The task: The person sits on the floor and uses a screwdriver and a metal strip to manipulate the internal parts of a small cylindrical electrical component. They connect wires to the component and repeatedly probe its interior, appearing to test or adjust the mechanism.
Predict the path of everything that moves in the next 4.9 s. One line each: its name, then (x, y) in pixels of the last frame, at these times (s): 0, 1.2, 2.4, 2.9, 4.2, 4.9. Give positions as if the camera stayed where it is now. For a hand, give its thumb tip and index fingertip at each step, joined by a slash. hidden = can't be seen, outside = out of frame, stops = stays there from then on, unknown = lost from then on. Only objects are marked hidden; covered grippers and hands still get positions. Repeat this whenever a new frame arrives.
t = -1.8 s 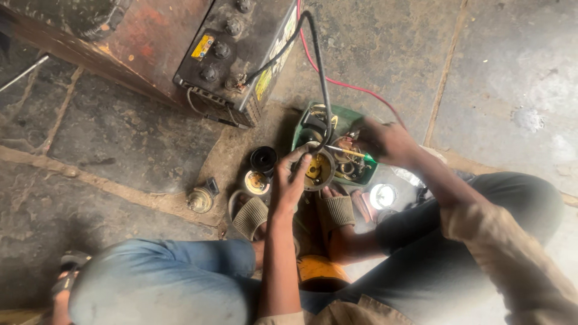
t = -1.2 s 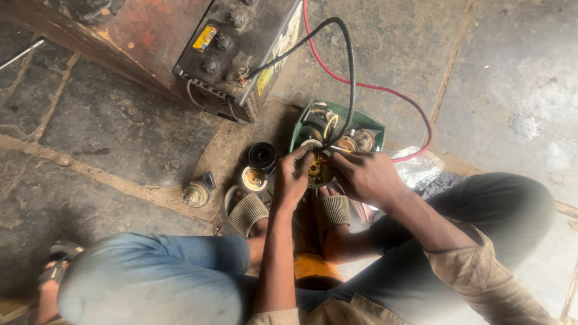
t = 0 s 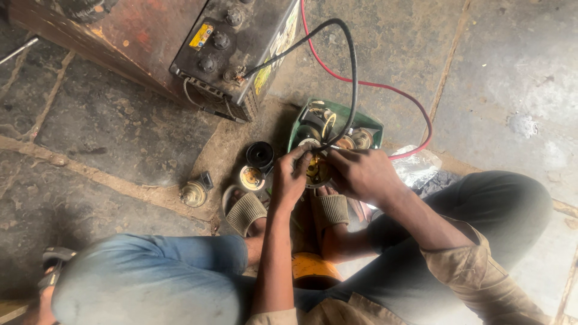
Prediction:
black battery cable: (348, 34) (349, 35) (352, 36) (353, 38) (364, 47) (371, 66)
red battery cable: (375, 85) (374, 86) (372, 86) (372, 86) (336, 90) (343, 88)
right hand: (328, 182)/(330, 148) (327, 181)/(331, 149) (328, 179)/(330, 149) (327, 178)/(329, 151) (341, 152)/(339, 134) (337, 167)/(331, 157)

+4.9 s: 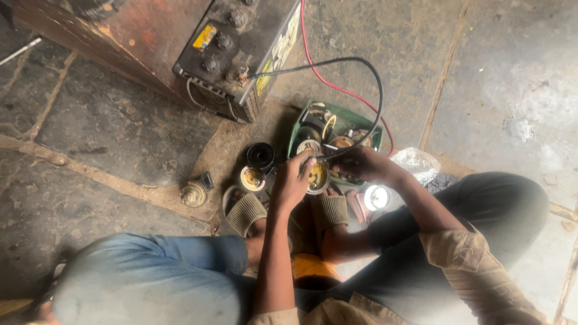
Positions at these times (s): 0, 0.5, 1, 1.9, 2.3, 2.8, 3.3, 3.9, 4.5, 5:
round metal component with yellow interior: (314, 176) (316, 176) (315, 174) (313, 176) (313, 169) (319, 166) (325, 161) (321, 153) (302, 178) (295, 189)
black battery cable: (370, 69) (368, 68) (365, 69) (359, 73) (359, 71) (361, 68) (334, 111) (238, 139) (238, 152) (229, 163)
red battery cable: (343, 90) (343, 92) (346, 93) (346, 92) (336, 92) (330, 89) (339, 84) (340, 85) (343, 89) (344, 93)
left hand: (314, 159)/(315, 154) (314, 153)/(310, 152) (311, 151)/(310, 155) (306, 154)/(305, 156) (303, 150)/(306, 149) (310, 146)/(317, 143) (242, 146)/(267, 145) (268, 152)/(261, 151) (287, 179)/(287, 169) (281, 189)/(281, 178)
right hand: (337, 168)/(330, 159) (325, 166)/(324, 158) (326, 164)/(326, 159) (316, 166)/(317, 169) (317, 160)/(312, 156) (320, 173)/(310, 151) (327, 157)/(321, 147) (329, 145)/(328, 139) (306, 167)/(309, 162) (300, 185)/(302, 171)

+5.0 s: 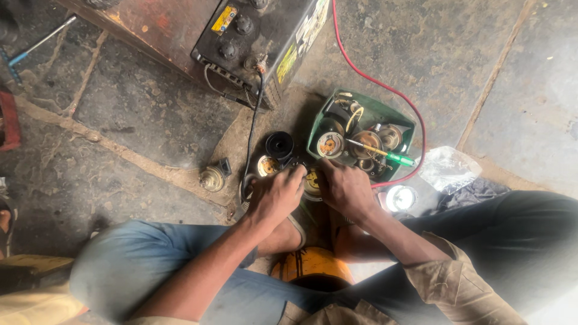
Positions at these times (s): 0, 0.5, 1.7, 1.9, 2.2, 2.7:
round metal component with yellow interior: (313, 181) (314, 184) (314, 183) (314, 185) (315, 183) (344, 174)
black battery cable: (248, 149) (245, 150) (244, 154) (244, 153) (246, 151) (303, 131)
right hand: (318, 178)/(322, 163) (319, 180)/(323, 166) (319, 180)/(322, 164) (321, 183)/(323, 166) (322, 177)/(326, 163) (352, 163)/(347, 152)

